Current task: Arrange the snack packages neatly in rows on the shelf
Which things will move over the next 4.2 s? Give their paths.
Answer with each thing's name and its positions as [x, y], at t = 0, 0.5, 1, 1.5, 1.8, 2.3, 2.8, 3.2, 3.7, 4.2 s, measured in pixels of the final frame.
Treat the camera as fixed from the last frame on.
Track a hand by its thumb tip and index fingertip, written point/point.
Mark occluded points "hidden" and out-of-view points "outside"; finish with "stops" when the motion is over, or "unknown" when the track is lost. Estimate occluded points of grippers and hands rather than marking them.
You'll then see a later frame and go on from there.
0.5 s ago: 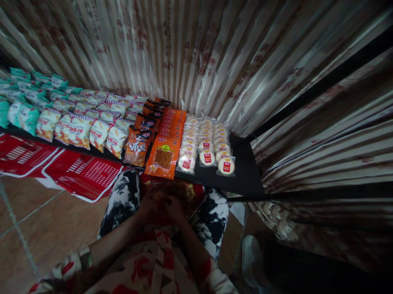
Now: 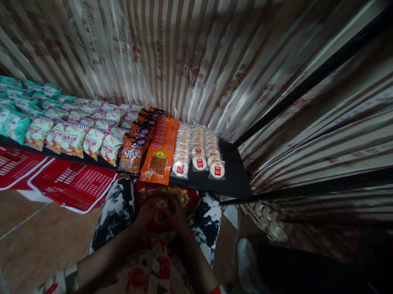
round white rice cracker pack: [161, 212] [170, 211] [184, 194] [198, 181] [199, 177] [197, 172] stops
right hand: [165, 209]/[166, 203] [176, 208]/[176, 207] [191, 194]/[189, 190] [205, 179]/[207, 175] [207, 175]/[209, 171] [206, 169]/[207, 166] [204, 168]/[207, 165] [205, 168]/[207, 164] [204, 167]/[206, 163] [202, 170]/[204, 164]

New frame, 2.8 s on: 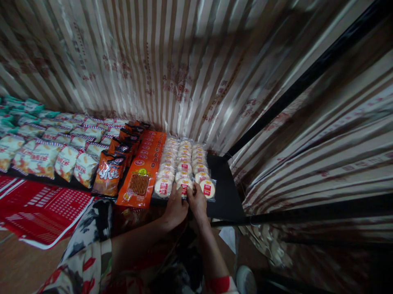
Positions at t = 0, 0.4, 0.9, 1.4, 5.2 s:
left hand: [185, 203]/[182, 187] [186, 206]/[185, 187] [184, 206]/[185, 188] [186, 204]/[187, 188] [141, 239]/[142, 236]
right hand: [189, 187]/[193, 183] [189, 186]/[194, 181] [189, 186]/[192, 180] [187, 189]/[190, 181] [140, 227]/[138, 224]

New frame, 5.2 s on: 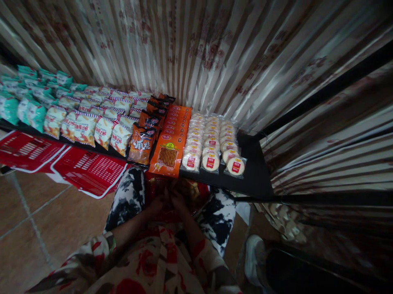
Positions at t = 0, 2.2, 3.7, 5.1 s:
round white rice cracker pack: hidden [177, 199] [182, 195] [212, 175]
left hand: [169, 203]/[169, 201] [167, 206]/[171, 202] [179, 197]/[179, 192] [201, 178]/[207, 173]

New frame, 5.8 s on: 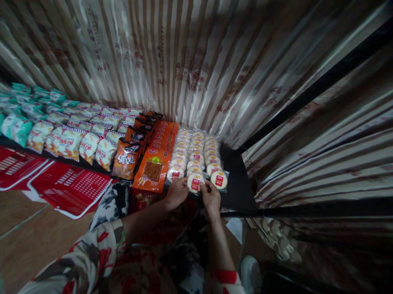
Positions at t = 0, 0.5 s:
left hand: [185, 188]/[190, 182] [187, 196]/[193, 189]

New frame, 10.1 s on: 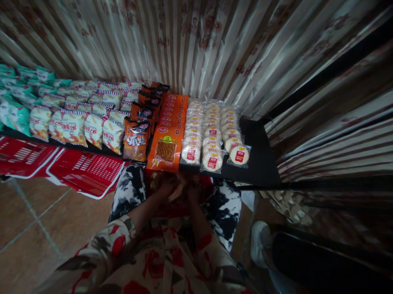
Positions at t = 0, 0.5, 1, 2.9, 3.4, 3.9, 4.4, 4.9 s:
round white rice cracker pack: [177, 189] [175, 202] [176, 202] [191, 183] [192, 182] [192, 181] [197, 182] [225, 178]

